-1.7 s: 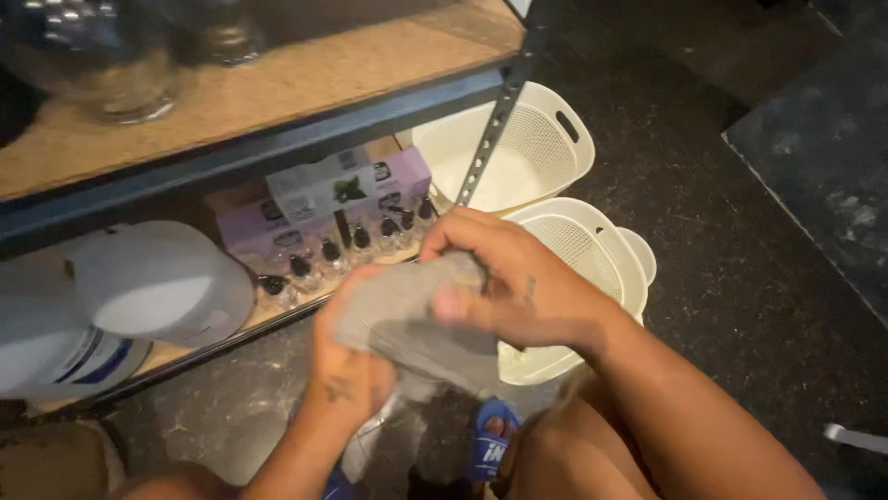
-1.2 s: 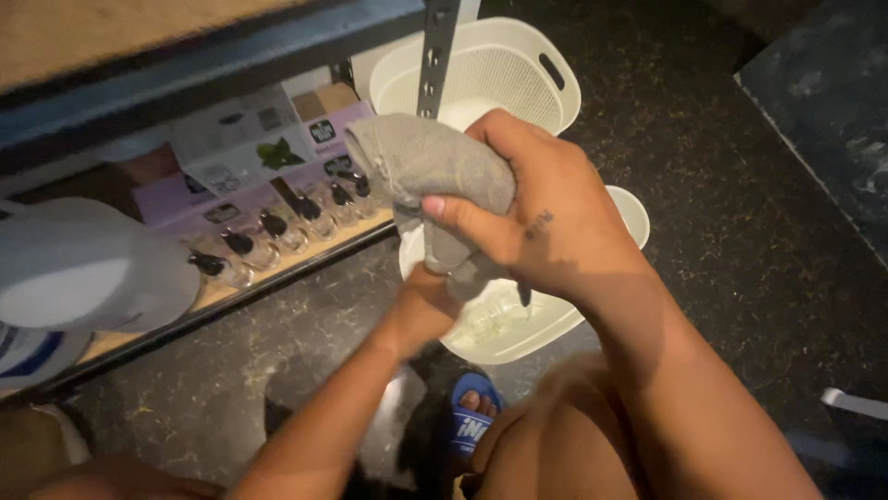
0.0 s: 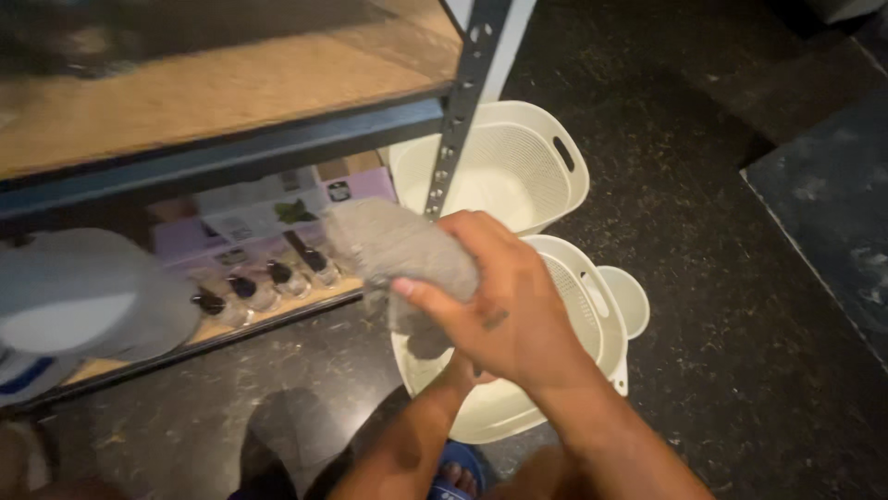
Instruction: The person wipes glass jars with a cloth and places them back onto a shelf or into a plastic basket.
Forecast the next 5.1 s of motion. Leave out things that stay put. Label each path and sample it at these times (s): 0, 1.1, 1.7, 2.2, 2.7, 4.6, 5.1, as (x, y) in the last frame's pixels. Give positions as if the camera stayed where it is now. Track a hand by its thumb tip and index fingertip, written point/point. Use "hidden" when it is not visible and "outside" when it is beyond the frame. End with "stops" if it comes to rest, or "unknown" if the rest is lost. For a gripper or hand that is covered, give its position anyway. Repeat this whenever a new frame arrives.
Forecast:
gray cloth: (402, 261) outside (70, 415) (66, 412) (30, 452) (130, 339) (55, 415)
left hand: (494, 346)/(490, 340) (155, 368)/(160, 323) (136, 324)/(150, 346) (132, 348)/(182, 315) (54, 404)/(131, 382) (141, 392)/(147, 353) (53, 362)/(132, 347)
right hand: (398, 283)/(420, 246) outside (153, 474)/(19, 372) outside/(96, 334) outside/(36, 408) (103, 445)/(70, 418) outside/(69, 373)

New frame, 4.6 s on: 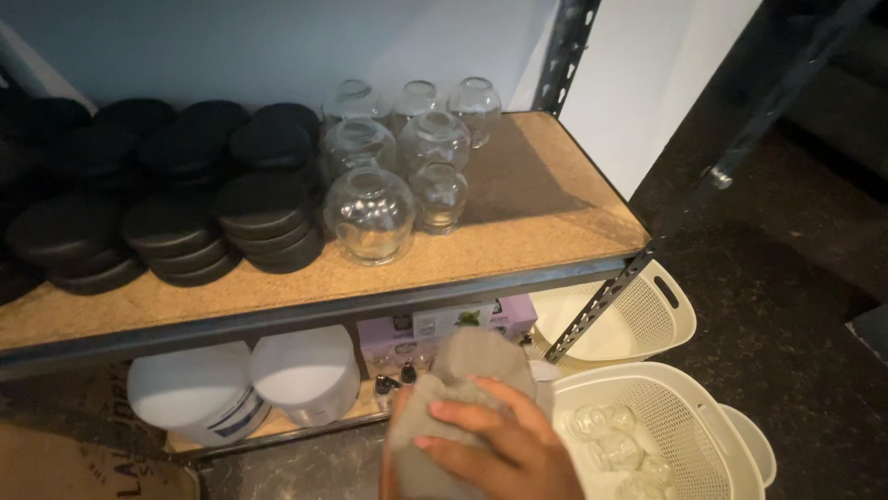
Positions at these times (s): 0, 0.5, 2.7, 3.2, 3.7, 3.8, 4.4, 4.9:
gray cloth: (461, 396) (430, 438) (492, 412) (465, 436) (478, 448) (489, 467) (503, 437) (506, 465)
round clear glass jar: hidden (394, 407) (425, 404) (417, 433) (416, 409) (432, 425) (438, 440) (445, 466)
left hand: (408, 443)/(442, 410) (365, 408)/(399, 407) (465, 435)/(409, 366) (429, 432)/(420, 384) (433, 422)/(410, 365) (451, 447)/(431, 378) (411, 376)/(457, 403) outside/(460, 420)
right hand: (444, 467)/(422, 444) outside/(436, 412) (534, 416)/(508, 379) (478, 458)/(469, 387) (467, 494)/(423, 437) outside/(426, 460) (452, 499)/(444, 491) (493, 482)/(438, 407)

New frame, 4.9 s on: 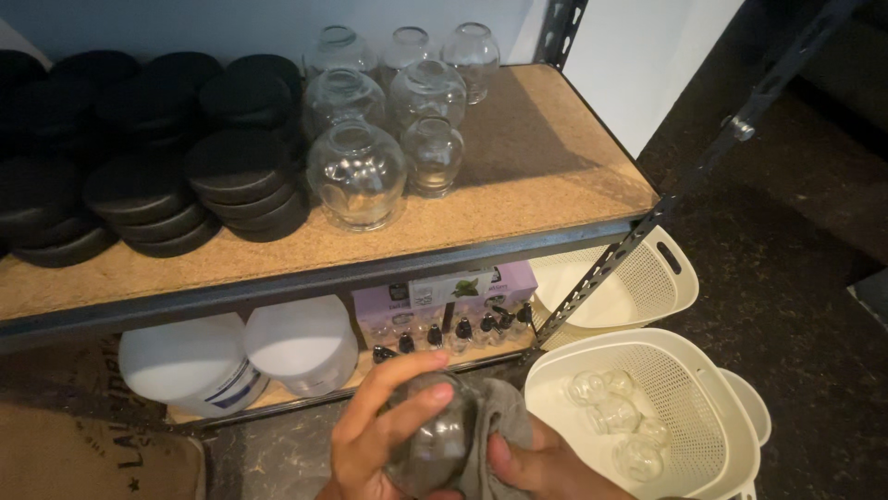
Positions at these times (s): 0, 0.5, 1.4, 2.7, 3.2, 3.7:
gray cloth: (497, 433) (501, 399) (513, 395) (509, 421) (501, 417) (551, 439)
round clear glass jar: (430, 437) (437, 411) (448, 416) (451, 418) (442, 419) (435, 417)
left hand: (448, 496)/(447, 390) (426, 372)/(452, 369) (427, 357)/(471, 384) (485, 487)/(464, 372) (420, 344)/(466, 365) (437, 336)/(488, 361)
right hand: (482, 452)/(427, 375) (473, 470)/(470, 462) (500, 446)/(512, 441) (516, 387)/(472, 349) (482, 497)/(492, 472) outside/(483, 459)

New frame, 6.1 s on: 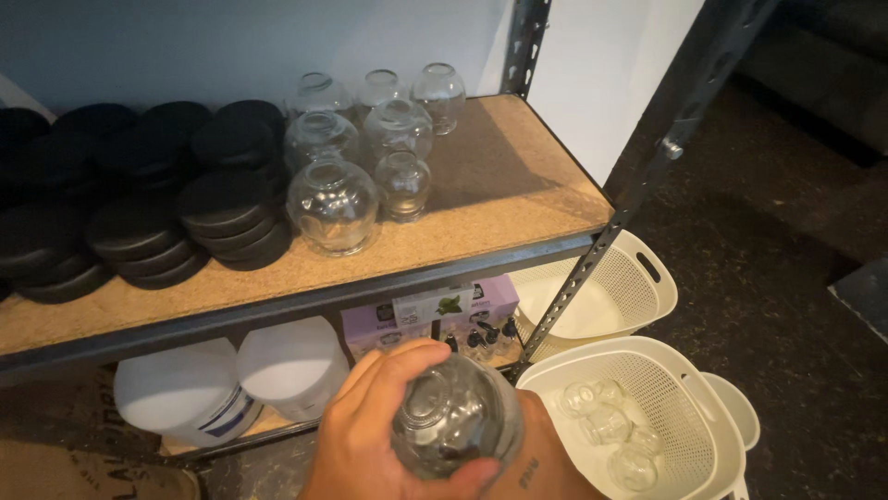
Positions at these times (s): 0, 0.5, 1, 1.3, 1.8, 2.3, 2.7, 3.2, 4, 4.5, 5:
gray cloth: hidden hidden (493, 429) (546, 368) (495, 408) (456, 385) (490, 391) (479, 417) (480, 418) (450, 400) (477, 416)
round clear glass jar: (455, 421) (483, 463) (422, 408) (390, 356) (436, 381) (446, 397) (457, 413) (429, 391) (423, 396) stops
left hand: (498, 472)/(444, 352) outside/(516, 407) (408, 492)/(421, 336) (433, 417)/(372, 317) (414, 391)/(427, 338) (405, 340)/(446, 363) (422, 376)/(438, 377) (367, 343)/(393, 359) (384, 347)/(388, 380) (418, 376)/(423, 401) (375, 352)/(392, 371)

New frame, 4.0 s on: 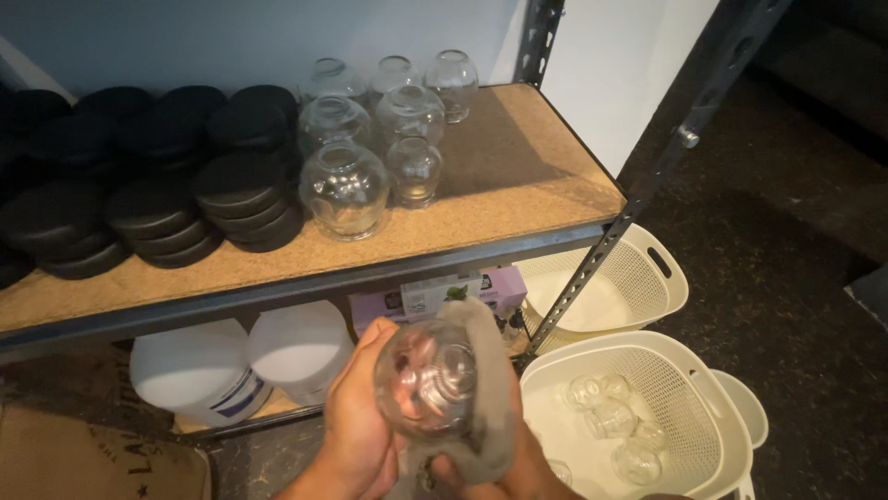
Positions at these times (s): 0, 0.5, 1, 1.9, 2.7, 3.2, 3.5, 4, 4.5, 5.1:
gray cloth: (483, 403) (454, 382) (480, 398) (498, 389) hidden hidden (501, 394) (522, 385) (536, 359) (498, 409)
round clear glass jar: (427, 379) (429, 381) (430, 384) (452, 414) (479, 390) (462, 383) (460, 390) (475, 415) (483, 412) (434, 360)
left hand: (390, 331)/(394, 362) (423, 359)/(427, 383) (382, 336)/(398, 354) (422, 354)/(433, 372) (509, 468)/(474, 355) (484, 432)/(468, 324) (484, 421)/(456, 326) (502, 464)/(479, 343) (519, 470)/(482, 341) (481, 396)/(429, 303)
right hand: (443, 435)/(447, 350) (443, 480)/(424, 413) (426, 463)/(446, 322) (478, 437)/(450, 343) unknown

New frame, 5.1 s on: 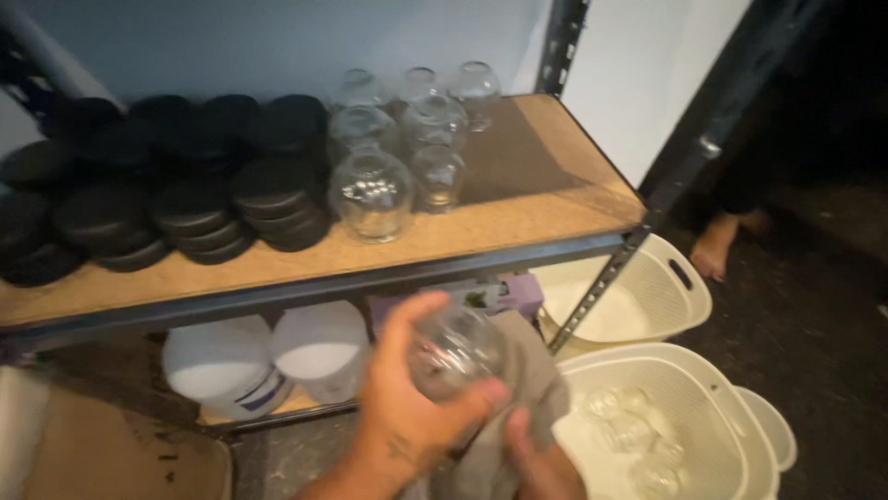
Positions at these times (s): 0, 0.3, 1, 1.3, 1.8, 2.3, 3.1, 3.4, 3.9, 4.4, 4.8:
gray cloth: (516, 410) (509, 418) (517, 389) (527, 394) (528, 394) (488, 427) (530, 423) (529, 424) (541, 422) (576, 339) (577, 352)
round clear glass jar: (455, 357) (454, 353) (449, 351) (466, 365) (464, 369) (433, 358) (459, 373) (461, 371) (477, 371) (542, 202) (532, 154)
left hand: (501, 392)/(451, 302) (507, 394)/(451, 299) (487, 393)/(438, 293) (506, 426)/(456, 306) (504, 420)/(455, 309) (405, 385)/(433, 295) (494, 440)/(448, 303) (499, 437)/(450, 305) (510, 429)/(461, 303) (569, 261)/(554, 152) (563, 183)/(503, 174)
right hand: (519, 416)/(509, 385) (566, 372)/(509, 348) (515, 408)/(501, 362) (524, 401)/(504, 350) (519, 403)/(499, 346) (485, 409)/(468, 346) (555, 404)/(486, 372) (547, 432)/(488, 374) (538, 438)/(545, 382) (593, 313)/(590, 284) (584, 320)/(589, 284)

